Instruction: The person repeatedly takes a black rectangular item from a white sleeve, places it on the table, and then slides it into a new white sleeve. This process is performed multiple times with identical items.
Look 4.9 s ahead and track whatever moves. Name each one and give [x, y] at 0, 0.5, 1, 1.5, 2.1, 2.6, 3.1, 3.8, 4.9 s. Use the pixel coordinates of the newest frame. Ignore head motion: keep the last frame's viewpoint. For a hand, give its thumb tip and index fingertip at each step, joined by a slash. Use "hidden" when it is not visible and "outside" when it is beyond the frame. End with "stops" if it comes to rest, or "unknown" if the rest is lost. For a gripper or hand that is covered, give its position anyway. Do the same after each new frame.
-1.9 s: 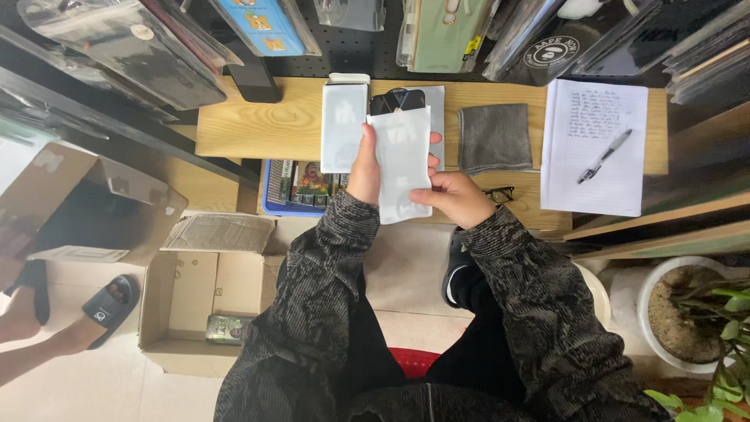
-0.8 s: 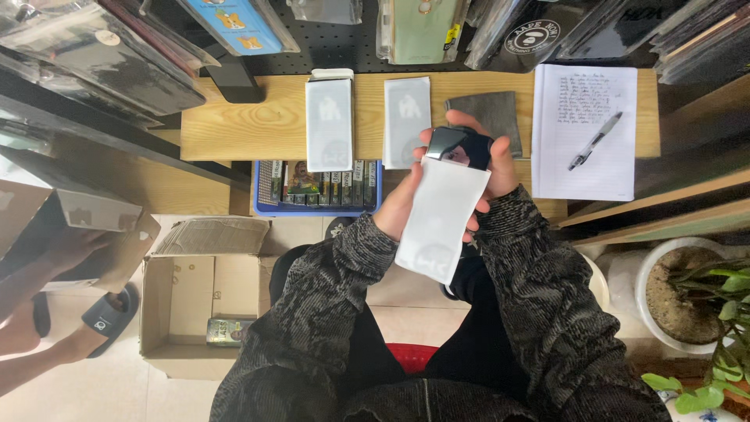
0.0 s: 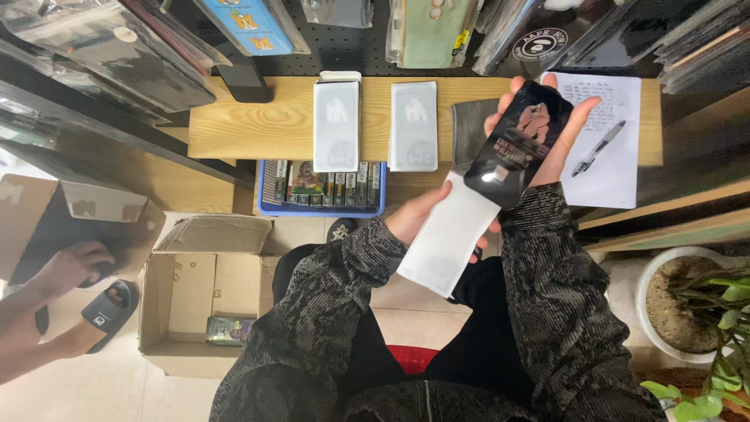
black glass screen protector: [518, 144] [459, 173] [450, 181] [440, 188] [420, 193] [410, 183] [368, 157] [405, 186] [400, 181]
white paper sleeve: [449, 234] [436, 246] [432, 251] [429, 254] [420, 244] [398, 242] [374, 217] [382, 134] [376, 132]
left hand: [451, 189]/[498, 217] [429, 167]/[485, 194] [422, 162]/[479, 192] [411, 156]/[470, 181] [396, 146]/[440, 152] [380, 139]/[414, 132] [328, 124]/[368, 97] [385, 137]/[421, 131] [372, 134]/[410, 122]
right hand: [593, 108]/[549, 88] [518, 125]/[470, 105] [503, 125]/[458, 116] [486, 127]/[440, 124] [466, 136]/[436, 125] [428, 175]/[419, 129] [384, 245]/[360, 206] [427, 202]/[400, 157] [406, 217]/[381, 177]

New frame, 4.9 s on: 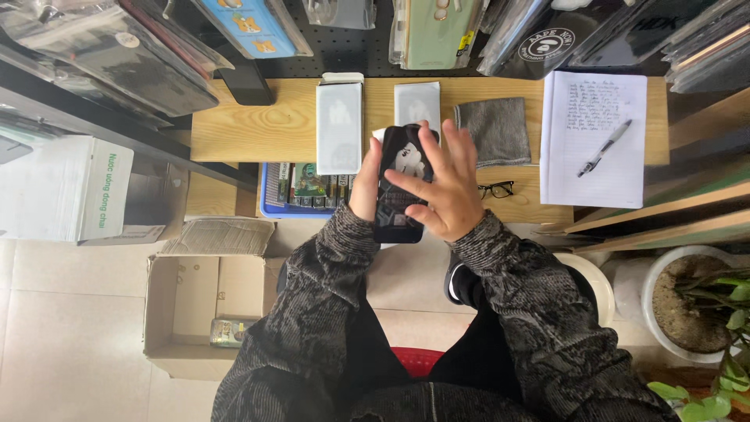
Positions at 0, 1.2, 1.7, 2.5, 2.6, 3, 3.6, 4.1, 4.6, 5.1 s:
black glass screen protector: [404, 184] [404, 182] [422, 200] [410, 182] [409, 181] [377, 163] [337, 145] [351, 150] stops
white paper sleeve: [380, 136] [382, 134] [408, 157] [409, 242] [405, 242] [393, 222] [370, 186] [379, 198] [374, 194] [359, 189]
left hand: [376, 138]/[414, 125] [385, 131]/[412, 123] [412, 156]/[445, 144] [377, 141]/[419, 127] [379, 141]/[419, 126] [340, 127]/[383, 112] [288, 128]/[304, 98] [297, 131]/[321, 102] [295, 136]/[318, 109] [300, 125]/[318, 99]
right hand: [411, 222]/[386, 181] [401, 224]/[380, 185] [434, 197]/[418, 147] [442, 173]/[433, 126] [437, 174]/[432, 126] [414, 201]/[403, 153] [398, 241]/[380, 196] [397, 227]/[383, 188] [392, 225]/[383, 182] [388, 247]/[370, 206]

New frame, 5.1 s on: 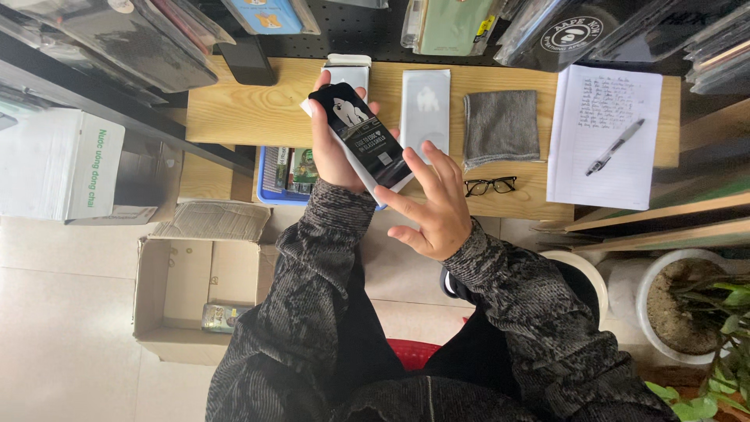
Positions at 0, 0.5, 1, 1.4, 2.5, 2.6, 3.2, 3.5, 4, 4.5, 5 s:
black glass screen protector: [361, 135] [383, 145] [428, 181] [425, 180] [491, 139] [492, 143] [493, 144] [480, 140] [488, 128] [500, 130] [493, 131]
white paper sleeve: [366, 178] [366, 170] [409, 182] [414, 173] [377, 143] [383, 142] [392, 147] [400, 152] [413, 156] [426, 152] [432, 159]
left hand: [307, 107]/[326, 80] [364, 105]/[379, 88] [449, 187]/[444, 118] [449, 190]/[441, 123] [370, 99]/[365, 103] [368, 108]/[386, 119] [382, 118]/[388, 132] [389, 122]/[393, 140] [415, 139]/[404, 154] [429, 157]/[422, 158] [436, 166]/[428, 164]
right hand: [396, 241]/[378, 197] [406, 244]/[379, 208] [441, 199]/[420, 157] [467, 167]/[453, 119] [525, 164]/[478, 108] [532, 170]/[462, 128] [535, 173]/[484, 118] [514, 169]/[455, 122] [496, 163]/[490, 103] [507, 164]/[524, 90] [502, 150]/[505, 94]

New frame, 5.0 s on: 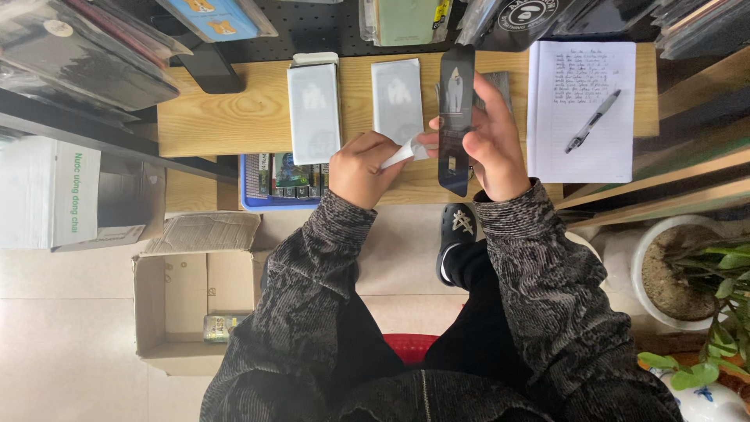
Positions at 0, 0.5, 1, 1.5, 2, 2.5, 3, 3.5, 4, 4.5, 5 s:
black glass screen protector: [456, 121] [469, 113] [482, 104] [483, 107] [477, 112] [476, 110] [446, 128] [445, 137] hidden hidden hidden
white paper sleeve: [404, 154] [410, 158] [405, 189] [398, 190] [402, 163] [408, 167] [410, 169] [416, 202] [404, 194] [411, 182] [388, 166]
left hand: [409, 160]/[401, 159] [410, 164]/[407, 163] [407, 154]/[410, 159] [407, 154]/[407, 147] [409, 161]/[413, 151] [411, 160]/[413, 151] [418, 167]/[412, 164] [428, 175]/[436, 173] [412, 151]/[412, 157] [430, 173]/[420, 164] [397, 140]/[388, 133]
right hand: [465, 140]/[466, 81] [478, 131]/[475, 74] [486, 118]/[493, 72] [487, 111]/[508, 80] [478, 109]/[509, 93] [467, 116]/[518, 85] [415, 144]/[516, 80] [482, 108]/[455, 100] [418, 172]/[418, 139] [425, 155]/[424, 129] [391, 190]/[390, 170]

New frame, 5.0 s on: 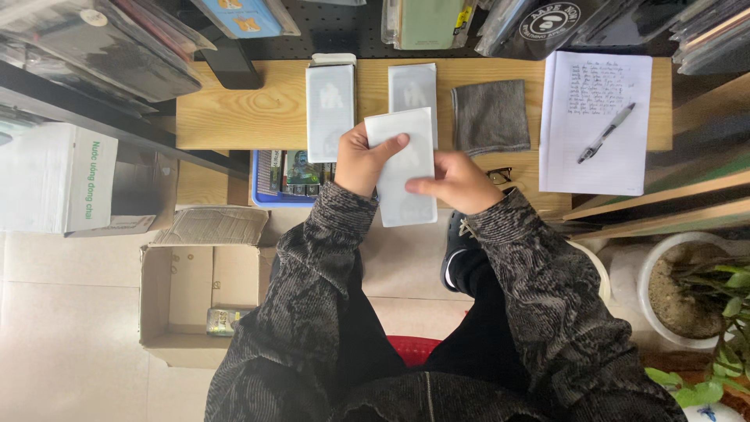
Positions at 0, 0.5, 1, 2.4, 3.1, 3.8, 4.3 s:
white paper sleeve: [402, 166] [395, 146] [441, 159] [330, 103] [326, 111] [330, 104] [334, 109]
white paper sleeve: [412, 91] [412, 91] [412, 91] [402, 116] [415, 112] [417, 110] [408, 120]
left hand: [413, 142]/[403, 135] [351, 114]/[366, 115] [446, 159]/[426, 165] [359, 122]/[356, 113] [336, 144]/[318, 129] [356, 150]/[327, 123] [363, 114]/[352, 105]
right hand: [404, 191]/[404, 171] [384, 199]/[389, 211] [452, 131]/[446, 150] [405, 163]/[404, 190] [415, 168]/[423, 170] [417, 151]/[441, 154] [416, 168]/[415, 166]

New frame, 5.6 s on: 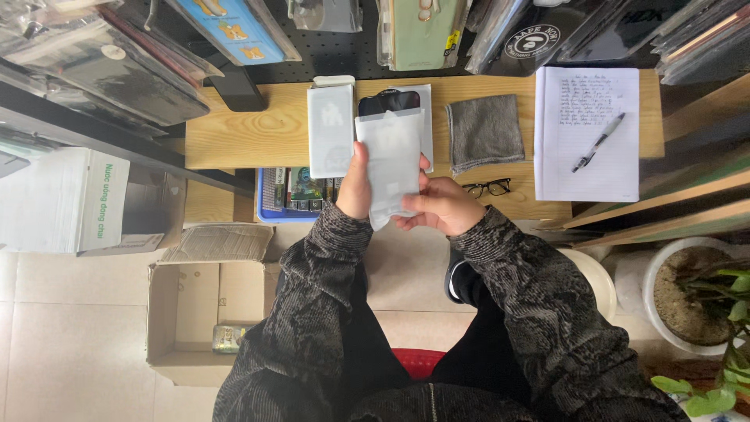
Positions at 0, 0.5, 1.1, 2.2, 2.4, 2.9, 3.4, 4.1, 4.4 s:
white paper sleeve: [390, 168] [439, 224] [448, 234] [426, 262] [421, 255] [405, 247] [385, 239] [364, 227] [402, 249]
black glass screen protector: [389, 104] [463, 162] [478, 158] [434, 197] [429, 192] [414, 184] [396, 173] [369, 161] [415, 186]
left hand: [355, 150]/[426, 161] [420, 189]/[464, 202] [425, 190]/[490, 239] [410, 170]/[466, 181] [402, 168]/[453, 174] [384, 163]/[431, 155] [363, 146]/[409, 136] [331, 141]/[384, 130] [387, 158]/[423, 154]
right hand: [400, 206]/[398, 205] [504, 173]/[450, 129] [532, 145]/[474, 110] [475, 135]/[440, 127] [481, 138]/[444, 122] [436, 183]/[427, 133] [404, 222]/[383, 177] [384, 256]/[358, 217] [435, 202]/[406, 157]

